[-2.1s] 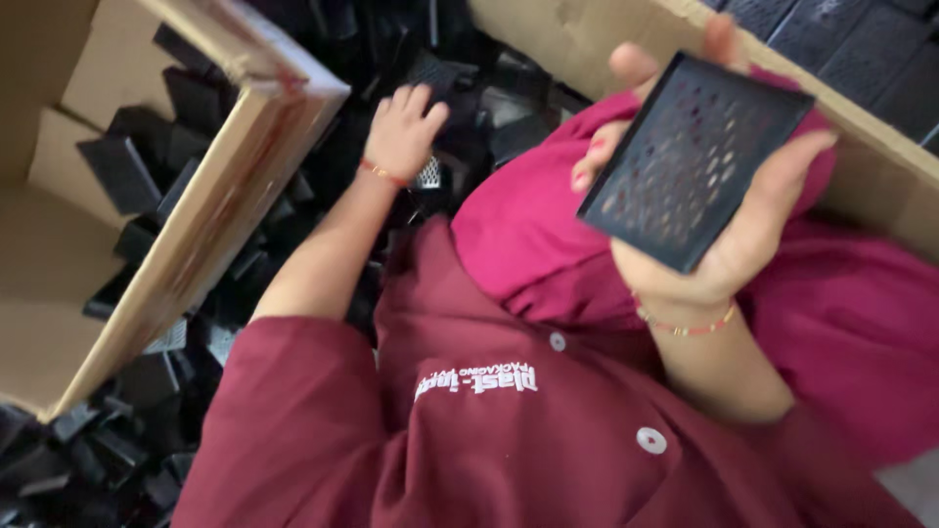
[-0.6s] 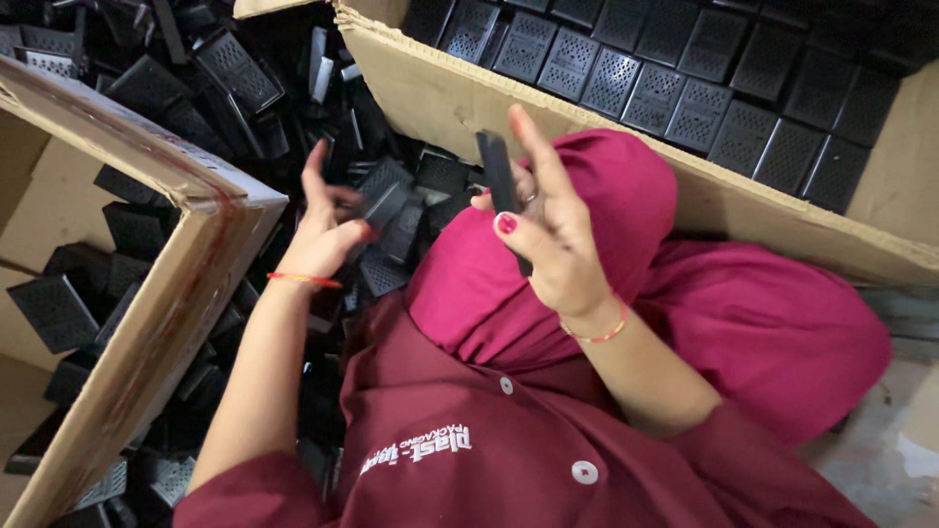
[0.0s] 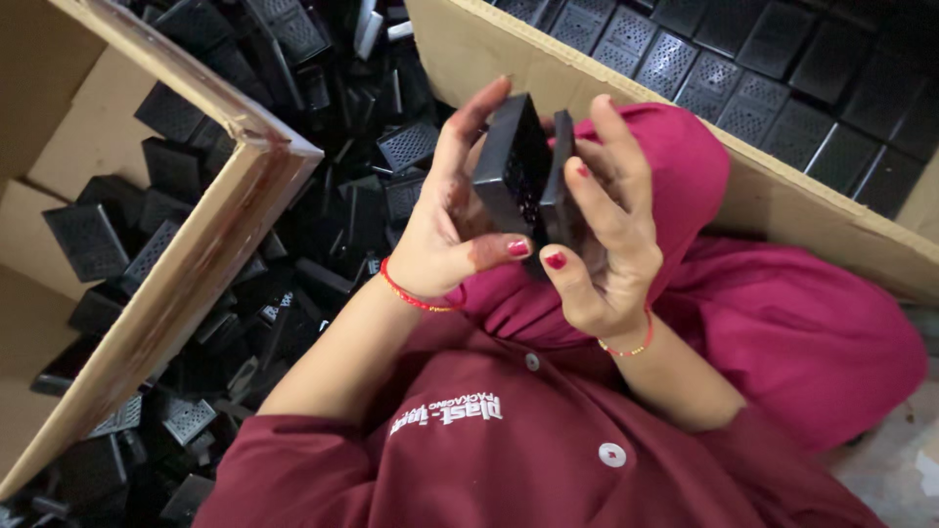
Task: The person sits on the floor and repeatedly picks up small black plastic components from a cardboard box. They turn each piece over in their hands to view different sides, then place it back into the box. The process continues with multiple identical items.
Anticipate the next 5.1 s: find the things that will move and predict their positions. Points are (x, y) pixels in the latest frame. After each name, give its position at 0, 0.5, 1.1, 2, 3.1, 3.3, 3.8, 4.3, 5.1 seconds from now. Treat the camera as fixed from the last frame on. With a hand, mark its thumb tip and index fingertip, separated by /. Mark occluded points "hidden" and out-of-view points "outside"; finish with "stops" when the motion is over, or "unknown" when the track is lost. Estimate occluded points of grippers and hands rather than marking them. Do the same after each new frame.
black perforated plastic lid: (559, 176) (578, 183) (565, 182) (538, 173) (118, 148) hidden hidden hidden hidden
black perforated plastic tray: (512, 164) (548, 186) (538, 180) (517, 184) (111, 152) hidden hidden hidden hidden
black perforated plastic lid: (409, 145) (409, 145) (409, 145) (409, 145) (409, 145) (409, 145) (432, 139) (538, 131) (614, 145)
left hand: (533, 254)/(502, 97) (548, 275)/(540, 128) (541, 268)/(537, 121) (477, 174)/(513, 110) (109, 163)/(53, 136) (124, 169)/(58, 128) (437, 162)/(425, 118) (530, 203)/(527, 180) (404, 231)/(394, 187)
right hand: (549, 251)/(571, 166) (573, 262)/(592, 178) (568, 253)/(576, 175) (566, 282)/(605, 127) (575, 190)/(585, 136) (574, 196)/(580, 149) (590, 209)/(587, 166) (544, 249)/(618, 118) (581, 221)/(636, 113)

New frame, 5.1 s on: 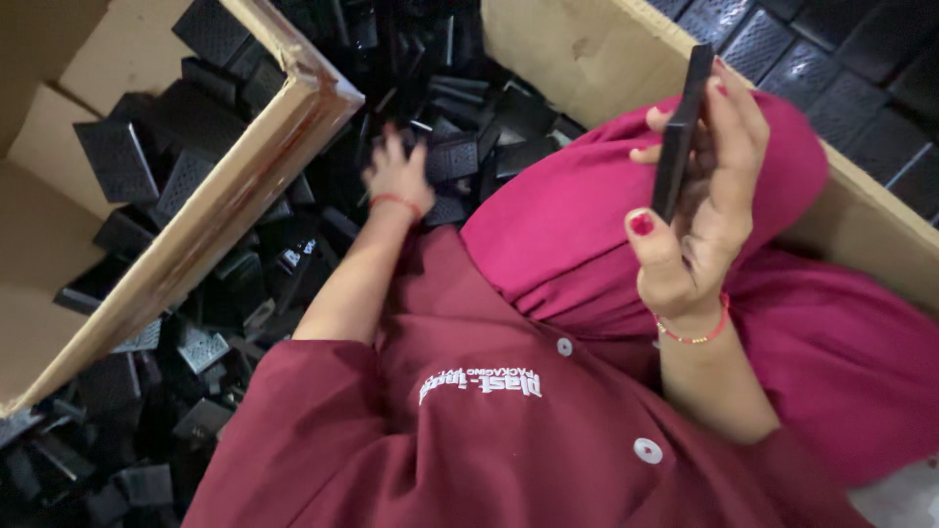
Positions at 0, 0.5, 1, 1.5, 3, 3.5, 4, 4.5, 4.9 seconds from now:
black perforated plastic lid: (682, 132) (700, 115) (657, 123) (661, 146) (626, 142) (634, 138) (628, 137) stops
black perforated plastic tray: hidden hidden (456, 123) (629, 142) (594, 140) (605, 136) (600, 135) (592, 142) (597, 137)
left hand: (427, 188)/(423, 140) (398, 209)/(395, 169) (483, 159)/(452, 67) (638, 214)/(626, 51) (607, 233)/(615, 73) (615, 220)/(618, 62) (611, 219)/(610, 66) (596, 226)/(608, 69) (603, 225)/(609, 62)
right hand: (633, 208)/(714, 99) (673, 184)/(735, 74) (636, 194)/(681, 103) (648, 225)/(686, 131) (633, 228)/(640, 147) (644, 217)/(654, 136) (644, 214)/(648, 138) (629, 223)/(628, 144) (641, 212)/(643, 139)

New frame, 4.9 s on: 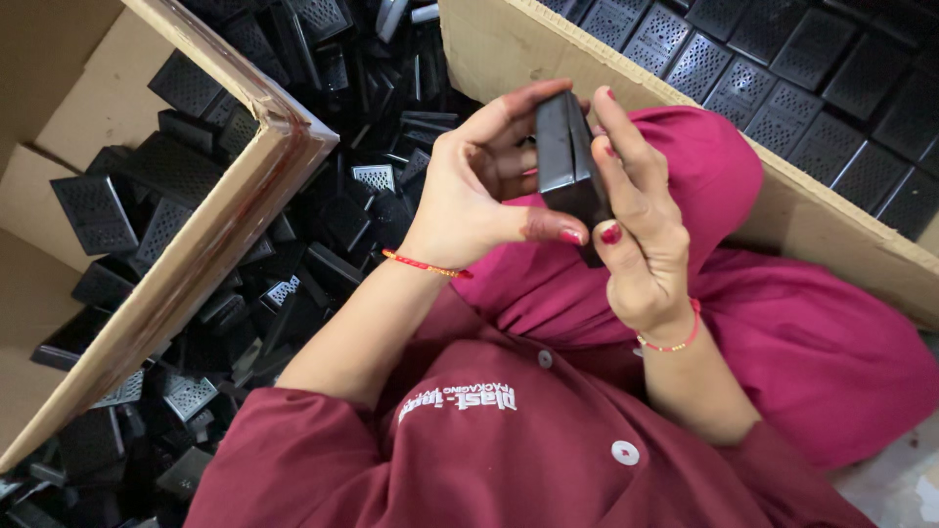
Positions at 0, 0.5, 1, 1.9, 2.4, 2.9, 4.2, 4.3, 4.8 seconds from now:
black perforated plastic lid: (582, 158) (576, 155) (577, 155) (589, 163) (597, 181) (544, 182) (526, 153) (526, 150) (246, 84)
black perforated plastic tray: (558, 155) (552, 155) (554, 154) (568, 162) (576, 176) (541, 191) (511, 159) (519, 154) (239, 88)
left hand: (572, 237)/(562, 88) (558, 232)/(549, 90) (578, 238)/(555, 93) (573, 233)/(564, 91) (582, 209)/(566, 100) (518, 221)/(492, 156) (505, 151)/(522, 82) (507, 148)/(505, 93) (272, 100)/(221, 65)
right hand: (605, 223)/(599, 155) (608, 225)/(599, 155) (606, 214)/(597, 149) (612, 224)/(608, 166) (611, 275)/(604, 135) (569, 224)/(584, 181) (534, 234)/(559, 178) (540, 218)/(571, 164) (547, 212)/(560, 179)

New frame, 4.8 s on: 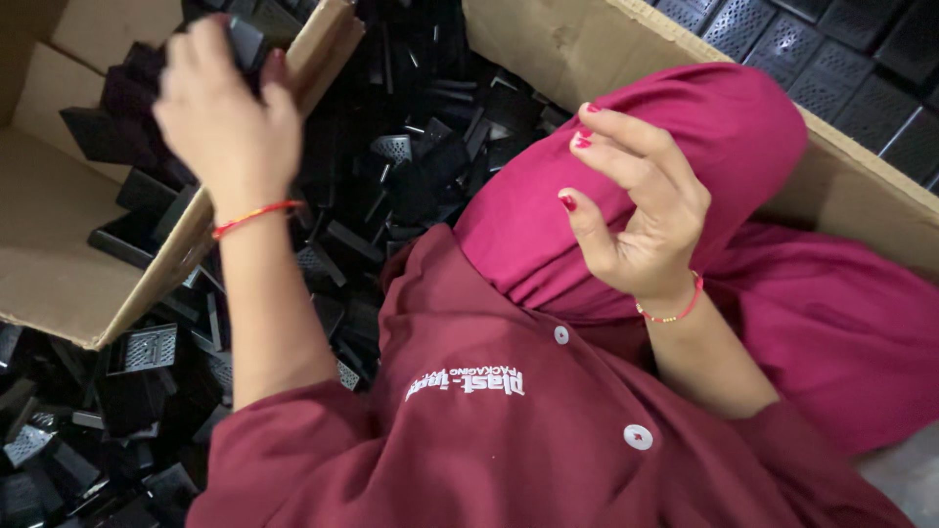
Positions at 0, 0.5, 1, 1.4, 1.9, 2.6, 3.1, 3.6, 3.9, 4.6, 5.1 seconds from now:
open cardboard box: (139, 154) (114, 139) (139, 164) stops
black perforated plastic tray: hidden hidden hidden hidden (359, 24) (596, 139) (743, 142) (736, 144) (717, 140) (724, 130) (733, 129)
black perforated plastic piece: hidden hidden hidden hidden hidden hidden hidden hidden (391, 58) (468, 103) hidden
left hand: (277, 62)/(223, 23) (192, 52)/(144, 29) (410, 87)/(413, 73) (397, 75)/(374, 26) (370, 48)/(374, 34) (514, 182)/(560, 94) (398, 42)/(361, 8) (397, 33)/(331, 7) (398, 46)/(344, 18) (467, 107)/(432, 84) (489, 151)/(498, 66)
right hand: (567, 183)/(583, 145) (565, 183)/(579, 148) (556, 193)/(569, 159) (549, 210)/(558, 176) (548, 202)/(558, 167) (531, 191)/(637, 85) (673, 243)/(737, 88) (673, 253)/(711, 103) (654, 247)/(712, 88) (657, 224)/(712, 74) (662, 235)/(724, 83)

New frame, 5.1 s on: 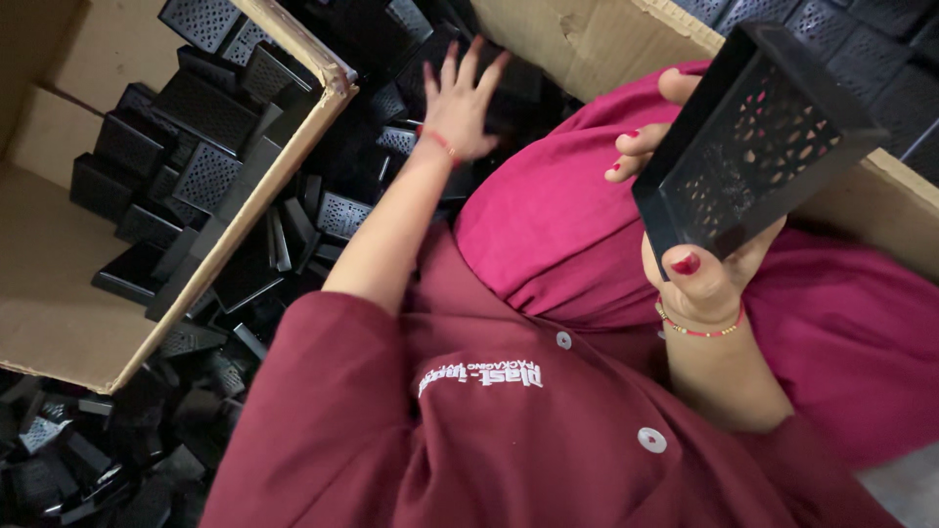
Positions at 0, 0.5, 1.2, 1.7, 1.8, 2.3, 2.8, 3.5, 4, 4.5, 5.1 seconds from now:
black perforated plastic tray: (756, 147) (759, 145) (762, 131) (570, 184) (537, 192) (525, 186) (756, 171) (781, 158) (717, 134) (708, 135) (659, 126)
black perforated plastic tray: hidden hidden (455, 128) (475, 168) (466, 157) (464, 149) (439, 145) hidden hidden hidden hidden
black perforated plastic lid: hidden hidden hidden hidden hidden hidden hidden hidden (541, 92) (637, 164) (609, 118)
left hand: (496, 141)/(505, 52) (514, 156)/(508, 94) (435, 173)/(425, 119) (457, 190)/(503, 126) (468, 193)/(512, 112) (476, 217)/(476, 106) (450, 166)/(432, 116) (448, 87)/(457, 42) (528, 89)/(518, 9) (642, 236)/(639, 71) (607, 213)/(607, 39)
right hand: (675, 258)/(748, 94) (682, 256)/(757, 94) (675, 241)/(741, 85) (507, 252)/(596, 114) (495, 255)/(565, 139) (493, 259)/(529, 138) (847, 217)/(729, 103) (845, 228)/(785, 50) (737, 191)/(750, 71) (678, 230)/(739, 109) (652, 219)/(703, 91)

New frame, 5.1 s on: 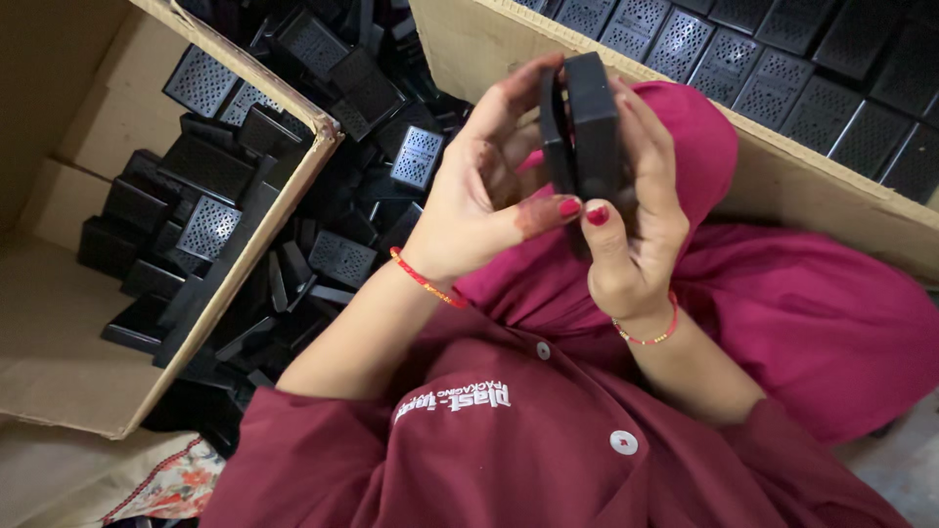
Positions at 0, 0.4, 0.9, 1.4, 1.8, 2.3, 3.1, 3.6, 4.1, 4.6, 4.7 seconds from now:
black perforated plastic tray: (594, 132) (582, 141) (579, 153) (555, 159) (587, 178) (600, 177) (215, 85) hidden hidden hidden hidden
black perforated plastic lid: (555, 132) (557, 141) (563, 153) (549, 173) (581, 192) (595, 193) (211, 90) hidden hidden hidden hidden
black perforated plastic tray: (418, 157) (418, 157) (418, 157) (418, 157) (418, 157) (418, 157) (418, 157) (414, 132) (493, 230) (700, 135) (656, 167)
left hand: (565, 212)/(544, 70) (574, 201)/(548, 66) (565, 189)/(523, 41) (512, 168)/(488, 101) (589, 221)/(518, 101) (552, 171)/(529, 123) (214, 124)/(200, 79) (447, 163)/(416, 132) (454, 198)/(533, 126) (432, 98)/(431, 89) (431, 99)/(429, 94)
right hand: (600, 209)/(628, 102) (604, 199)/(609, 117) (553, 206)/(599, 108) (598, 227)/(615, 134) (625, 232)/(662, 146) (655, 218)/(686, 132) (539, 213)/(554, 170) (544, 219)/(564, 176) (531, 212)/(541, 166) (686, 194)/(690, 95) (715, 199)/(693, 82)

